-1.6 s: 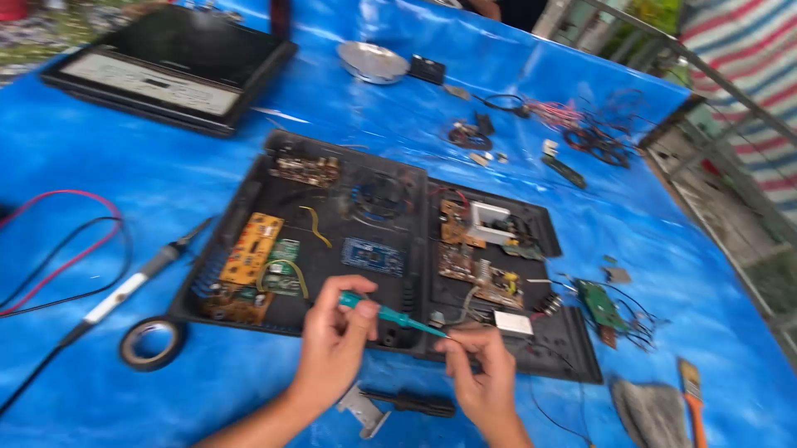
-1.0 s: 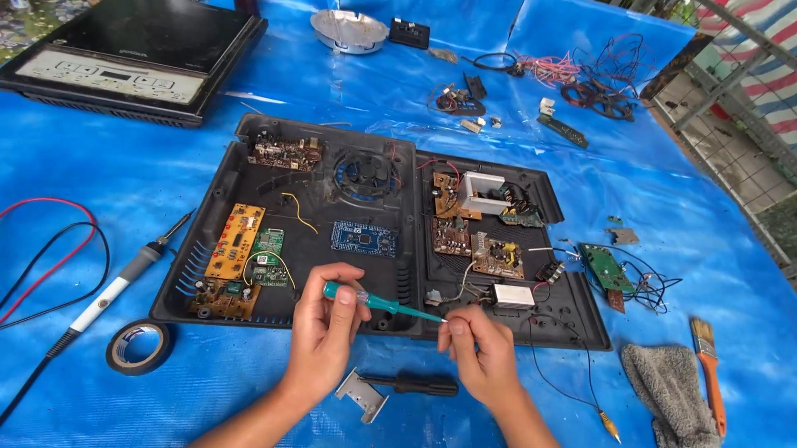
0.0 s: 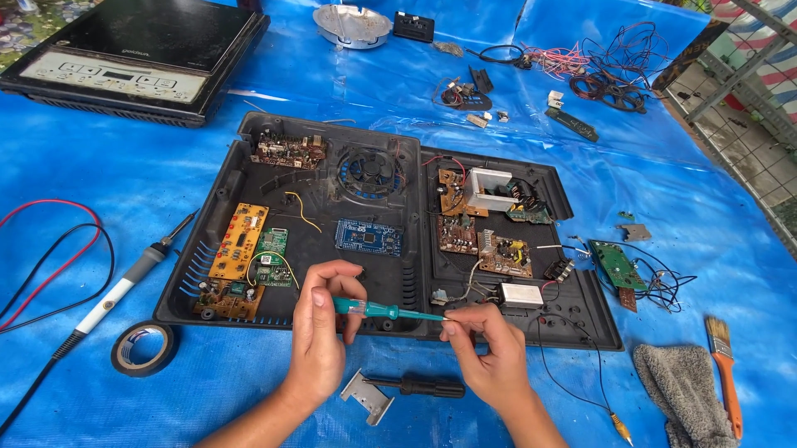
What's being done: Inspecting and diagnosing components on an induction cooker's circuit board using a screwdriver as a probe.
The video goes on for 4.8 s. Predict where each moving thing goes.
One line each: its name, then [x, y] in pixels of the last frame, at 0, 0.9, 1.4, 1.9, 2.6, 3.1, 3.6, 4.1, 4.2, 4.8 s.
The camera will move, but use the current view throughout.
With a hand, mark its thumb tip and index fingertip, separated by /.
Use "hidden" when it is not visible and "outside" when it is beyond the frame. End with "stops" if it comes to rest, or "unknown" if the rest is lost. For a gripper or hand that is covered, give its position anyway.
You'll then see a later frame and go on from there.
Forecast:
teal tester screwdriver: [385, 311] [394, 307] [404, 314] [407, 317] [412, 322] [411, 324] [415, 328] [419, 334] stops
left hand: [320, 291]/[359, 276] [367, 300]/[368, 301] [383, 316]/[379, 309] [392, 325]/[383, 313] [399, 336]/[389, 321] [400, 335]/[391, 319] [406, 341]/[394, 323] [414, 361]/[401, 333] [421, 368]/[405, 340] [423, 372]/[407, 341]
right hand: [450, 327]/[450, 318] [469, 318]/[491, 303] [429, 342]/[465, 320] [397, 347]/[496, 291] [425, 325]/[427, 313] [424, 326]/[422, 317] [438, 320]/[427, 322] [431, 335]/[429, 328] [433, 337]/[431, 330] [437, 338]/[432, 328]

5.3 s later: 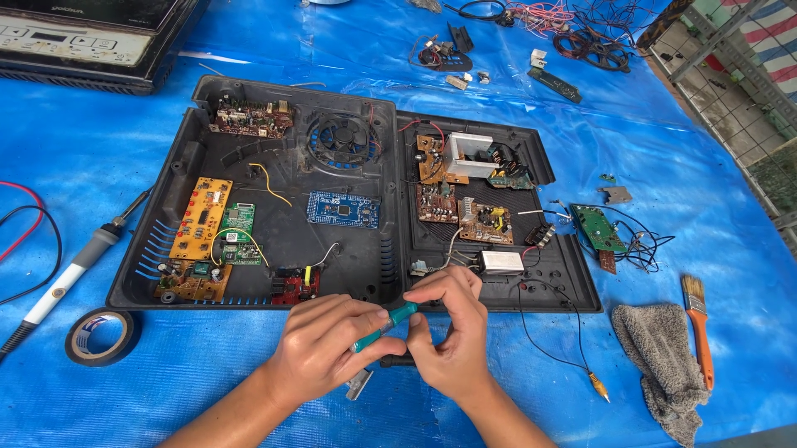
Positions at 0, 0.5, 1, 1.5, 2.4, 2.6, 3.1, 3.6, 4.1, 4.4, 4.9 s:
teal tester screwdriver: [397, 316] [397, 315] [395, 313] [391, 302] [375, 294] [383, 295] [383, 298] stops
left hand: [403, 354]/[387, 322] [401, 351]/[383, 320] [398, 347]/[382, 316] [385, 328]/[368, 306] [366, 303]/[355, 289] [367, 307]/[361, 290] [368, 313]/[358, 294] [371, 313]/[359, 296] [374, 317]/[362, 298] stops
right hand: [419, 318]/[409, 305] [415, 312]/[407, 305] [409, 310]/[406, 304] [465, 283]/[463, 275] [379, 338]/[371, 297] [455, 309]/[431, 304] [444, 322]/[419, 320] [453, 318]/[434, 331] [447, 312]/[449, 326] [481, 301]/[447, 272] [457, 299]/[459, 324]

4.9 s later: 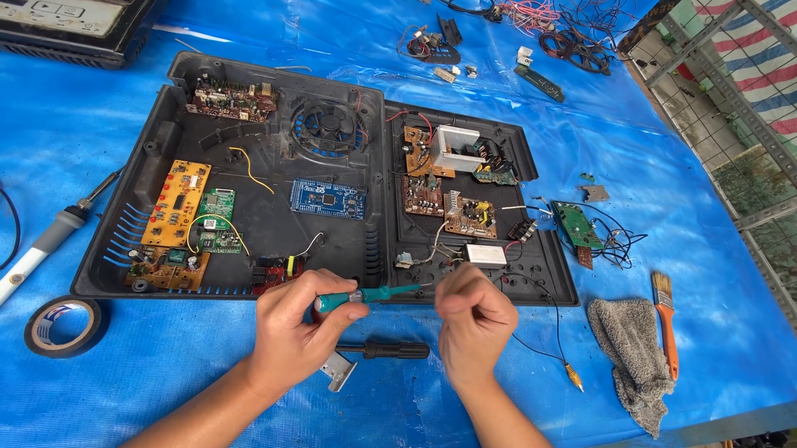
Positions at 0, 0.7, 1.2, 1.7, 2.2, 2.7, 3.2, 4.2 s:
teal tester screwdriver: [374, 294] [374, 295] [375, 295] [375, 303] [333, 317] [261, 319] [277, 324] [283, 321]
left hand: [361, 311]/[351, 291] [363, 311]/[350, 292] [364, 311]/[351, 293] [360, 316]/[354, 297] [306, 327]/[318, 306] [369, 346]/[369, 326] [357, 322]/[357, 311] [355, 324]/[361, 317]
right hand: [446, 292]/[446, 317] [457, 303]/[433, 295] [451, 300]/[436, 293] [450, 281]/[436, 284] [489, 288]/[441, 329] [550, 398]/[387, 287] outside/[364, 300] outside/[374, 295]

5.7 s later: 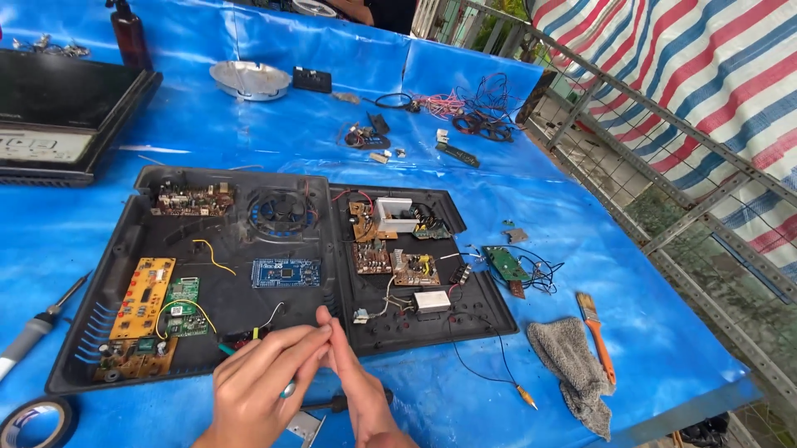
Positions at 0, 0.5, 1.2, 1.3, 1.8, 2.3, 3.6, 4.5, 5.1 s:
teal tester screwdriver: [253, 367] [272, 366] [272, 229] [273, 222] [288, 222] [282, 225] [279, 232] [273, 226] [288, 230]
left hand: [319, 350]/[327, 329] [315, 336]/[316, 333] [311, 196]/[312, 211] [312, 199]/[311, 204] [306, 205]/[304, 210] [306, 204]/[306, 203] [316, 202]/[313, 212] [311, 194]/[313, 195] [316, 200]/[322, 195]
right hand: [365, 424]/[332, 317] outside/[329, 318] [423, 224]/[324, 196] [422, 203]/[320, 190] [419, 215]/[322, 200] [458, 214]/[326, 197] [324, 319]/[333, 217] [352, 256]/[325, 202] [471, 206]/[329, 184]

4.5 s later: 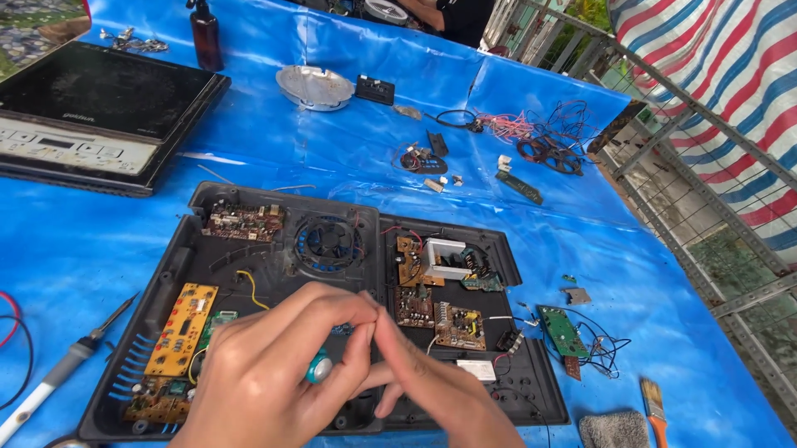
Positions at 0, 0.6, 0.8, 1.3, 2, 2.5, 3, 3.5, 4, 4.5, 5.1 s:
teal tester screwdriver: [314, 366] [330, 364] [333, 367] [286, 308] [294, 258] [293, 259] [295, 261] [288, 261] [289, 265] [275, 275] [308, 293]
left hand: [365, 323]/[367, 321] [369, 323]/[377, 319] [372, 324]/[376, 321] [343, 283]/[339, 295] [99, 308]/[231, 255] [103, 307]/[232, 255] [114, 310]/[238, 257] [100, 316]/[229, 259] [105, 312]/[228, 262] [98, 327]/[221, 270] [92, 374]/[258, 288]
right hand: outside/[378, 319] [584, 412]/[387, 296] [538, 428]/[387, 299] [539, 425]/[431, 262] [510, 430]/[438, 292] [493, 385]/[389, 285] unknown

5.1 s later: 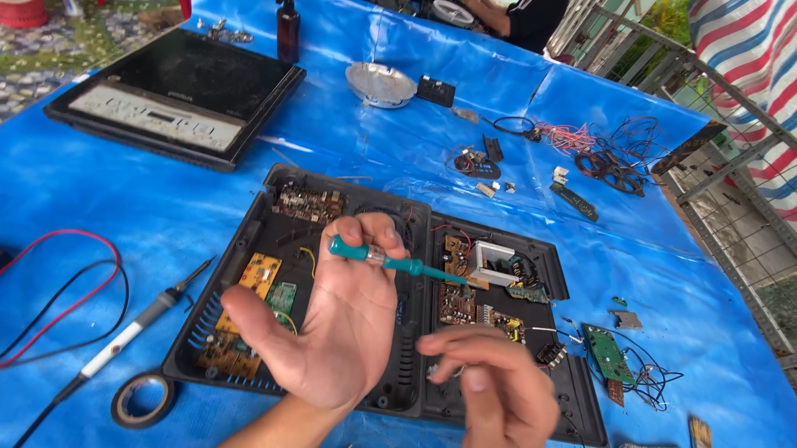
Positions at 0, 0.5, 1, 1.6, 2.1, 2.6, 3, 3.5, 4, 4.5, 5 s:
teal tester screwdriver: [401, 264] [424, 293] [489, 303] [449, 274] [413, 278] [422, 280] [418, 275] [415, 286] [480, 309] [581, 315] [551, 288]
left hand: [229, 304]/[359, 254] [264, 305]/[397, 281] [448, 295]/[449, 286] [407, 241]/[420, 246] [407, 248]/[423, 249] [402, 248]/[420, 243] [414, 255]/[431, 251] [448, 282]/[466, 276] [487, 340]/[452, 339] [489, 329]/[484, 327] [414, 287]/[418, 287]
right hand: [475, 364]/[450, 351] [463, 320]/[457, 305] [538, 319]/[532, 306] [523, 318]/[501, 335] [469, 325]/[466, 326] [503, 309]/[483, 343] [493, 316]/[483, 317] [496, 320]/[473, 354] [520, 324]/[498, 282] [637, 322]/[613, 300] [568, 283]/[597, 260]

